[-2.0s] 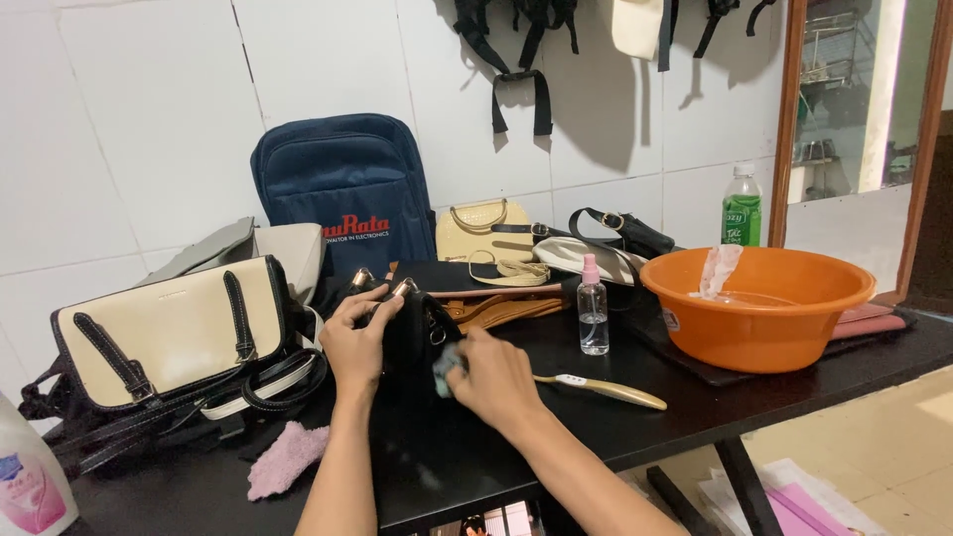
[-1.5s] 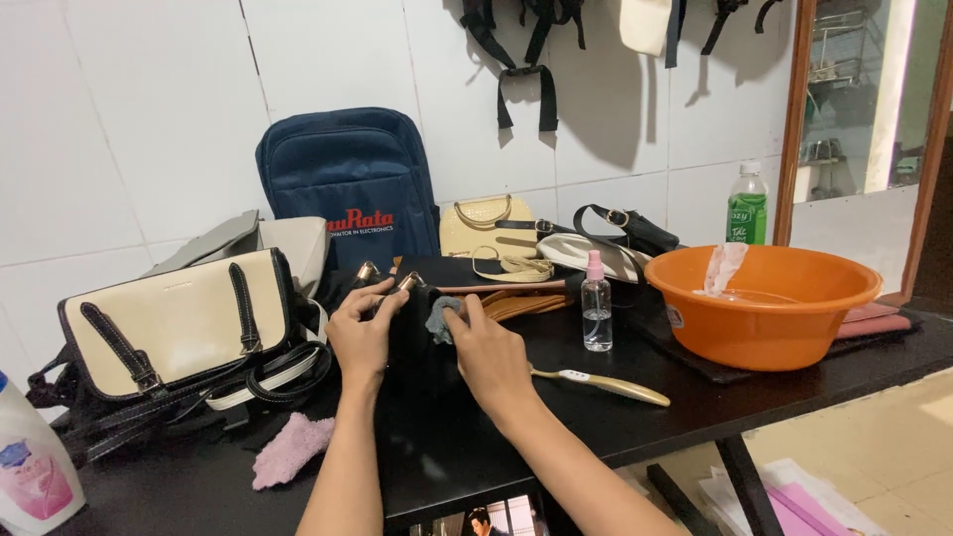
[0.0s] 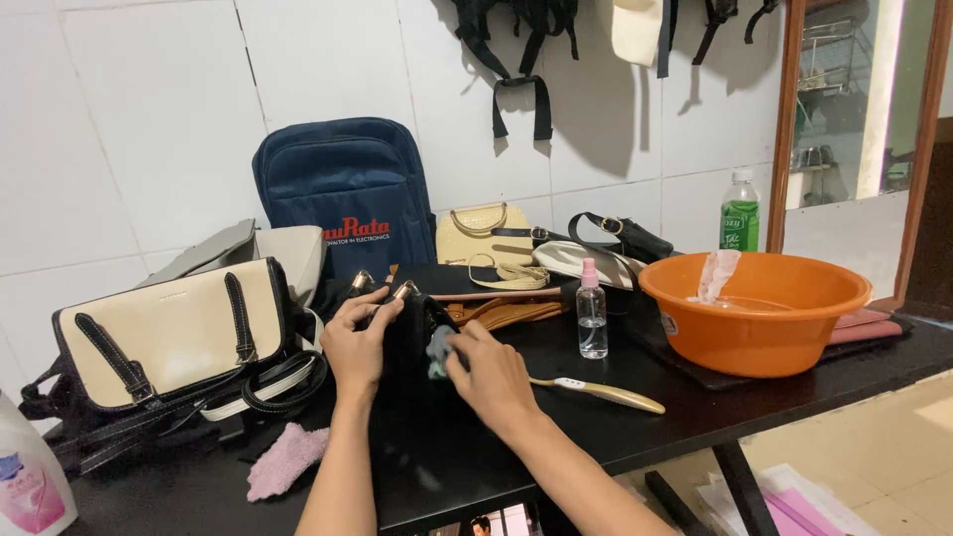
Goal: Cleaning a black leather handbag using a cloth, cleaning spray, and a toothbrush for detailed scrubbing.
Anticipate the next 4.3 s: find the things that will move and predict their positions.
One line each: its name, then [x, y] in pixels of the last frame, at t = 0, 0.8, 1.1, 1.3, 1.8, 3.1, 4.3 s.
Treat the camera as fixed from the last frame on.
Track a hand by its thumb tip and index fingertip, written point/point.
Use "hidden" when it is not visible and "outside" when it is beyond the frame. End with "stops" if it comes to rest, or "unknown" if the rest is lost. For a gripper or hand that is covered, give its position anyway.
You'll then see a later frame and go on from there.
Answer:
blue-grey cleaning cloth: [439, 350] [442, 390] [436, 345] [439, 360] [440, 398] [441, 371] [439, 400]
right hand: [457, 356]/[448, 347] [461, 384]/[453, 375] [455, 355]/[442, 341] [456, 367]/[445, 361] [455, 391]/[454, 399] [456, 370]/[452, 372] [453, 392]/[459, 399]

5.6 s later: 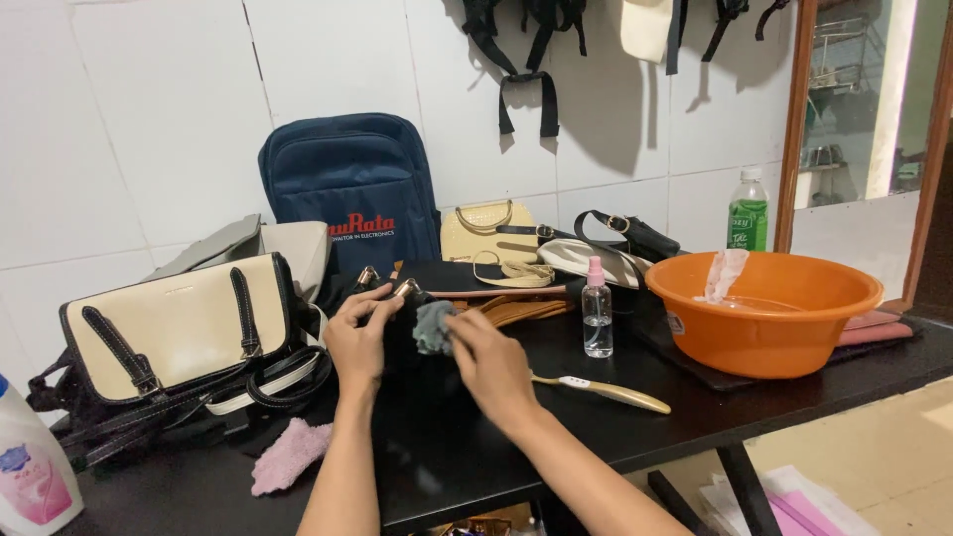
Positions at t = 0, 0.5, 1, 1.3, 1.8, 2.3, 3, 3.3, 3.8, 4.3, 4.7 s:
blue-grey cleaning cloth: [432, 328] [429, 338] [443, 346] [449, 376] [431, 374] [429, 400] [419, 364] [417, 374] [420, 402] [422, 367] [419, 374]
right hand: [453, 339]/[441, 322] [437, 351]/[443, 343] [461, 370]/[446, 376] [480, 391]/[473, 390] [442, 377]/[455, 391] [448, 412]/[472, 406] [432, 368]/[435, 373] [428, 377]/[429, 378] [436, 409]/[458, 413] [430, 368]/[438, 377] [428, 376]/[439, 384]

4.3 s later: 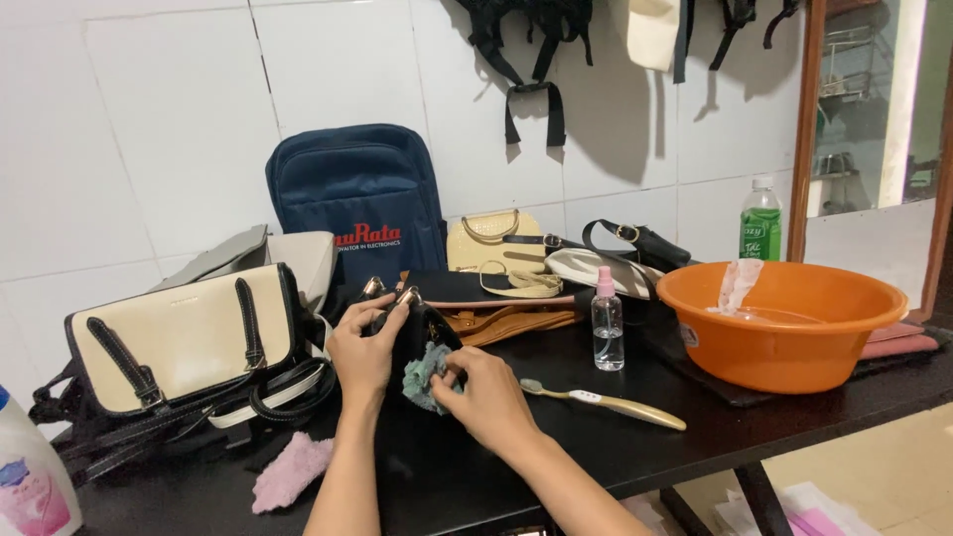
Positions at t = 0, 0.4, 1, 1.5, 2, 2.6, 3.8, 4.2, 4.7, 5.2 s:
blue-grey cleaning cloth: [426, 378] [423, 386] [426, 407] [431, 417] [458, 356] [463, 338] [479, 371] [481, 373] [466, 344] [479, 373]
right hand: [434, 380]/[443, 389] [432, 388]/[443, 396] [438, 407]/[457, 415] [452, 422]/[476, 417] [467, 364]/[473, 360] [468, 351]/[478, 346] [486, 387]/[500, 380] [492, 386]/[500, 385] [475, 356]/[483, 366] [488, 384]/[501, 374]

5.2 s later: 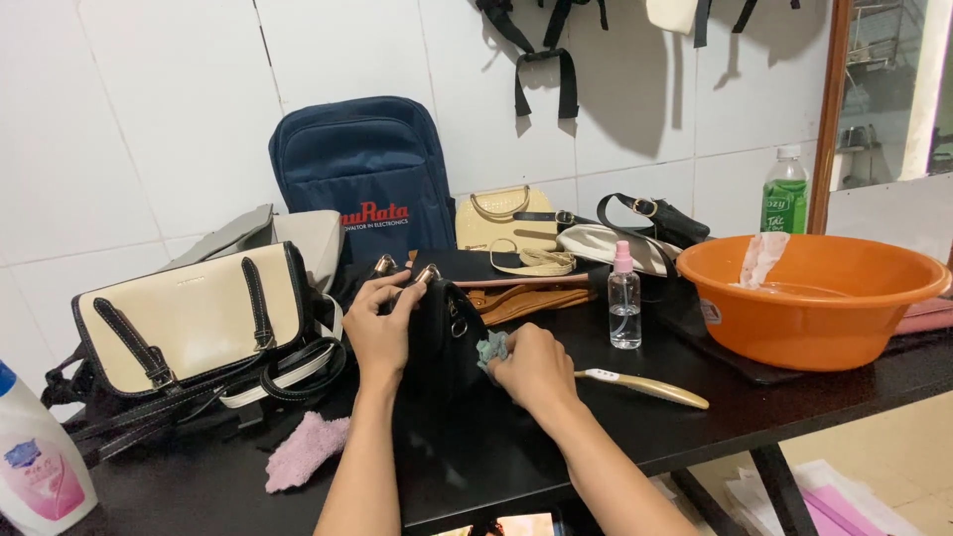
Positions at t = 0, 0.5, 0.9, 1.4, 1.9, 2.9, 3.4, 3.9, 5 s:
blue-grey cleaning cloth: [491, 351] [478, 323] [481, 330] [497, 359] [480, 326] [492, 353] [482, 328] [492, 350] [494, 357]
right hand: [501, 363]/[513, 353] [490, 335]/[495, 324] [493, 335]/[499, 326] [510, 369]/[517, 356] [494, 335]/[498, 331] [501, 359]/[511, 352] [495, 335]/[499, 342] [504, 359]/[510, 352] [506, 358]/[516, 357]

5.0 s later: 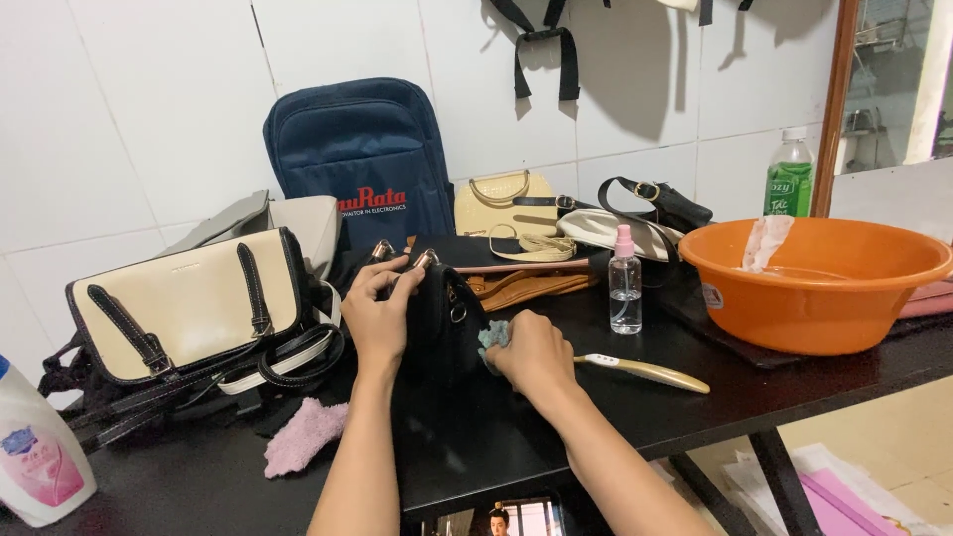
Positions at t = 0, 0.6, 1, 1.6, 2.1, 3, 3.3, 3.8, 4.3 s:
blue-grey cleaning cloth: [493, 342] [483, 321] [452, 326] [446, 329] [448, 358] [445, 338] [448, 362] [455, 329] [478, 305]
right hand: [505, 344]/[514, 343] [498, 331]/[505, 342] [456, 328]/[468, 327] [450, 333]/[462, 339] [454, 356]/[469, 371] [451, 338]/[465, 345] [452, 360]/[474, 373] [457, 346]/[477, 353] [492, 317]/[492, 308]

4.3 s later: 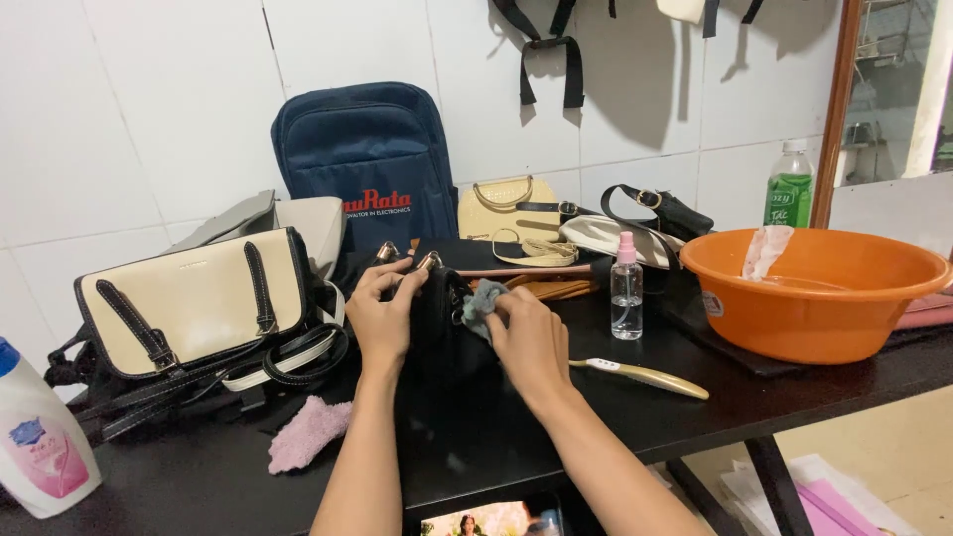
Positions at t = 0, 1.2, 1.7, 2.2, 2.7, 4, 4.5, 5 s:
blue-grey cleaning cloth: [481, 307] [442, 368] [427, 370] [533, 283] [532, 285] [484, 286] [472, 274] [487, 309]
left hand: [426, 270]/[422, 292] [423, 272]/[426, 288] [424, 273]/[426, 288] [429, 272]/[424, 291] [616, 409]/[577, 341] [403, 273]/[411, 289] stops
right hand: [494, 319]/[494, 311] [443, 384]/[458, 409] [429, 389]/[437, 397] [540, 306]/[547, 300] [541, 301]/[547, 306] [494, 291]/[500, 295] [472, 291]/[484, 295] [490, 327]/[503, 325]

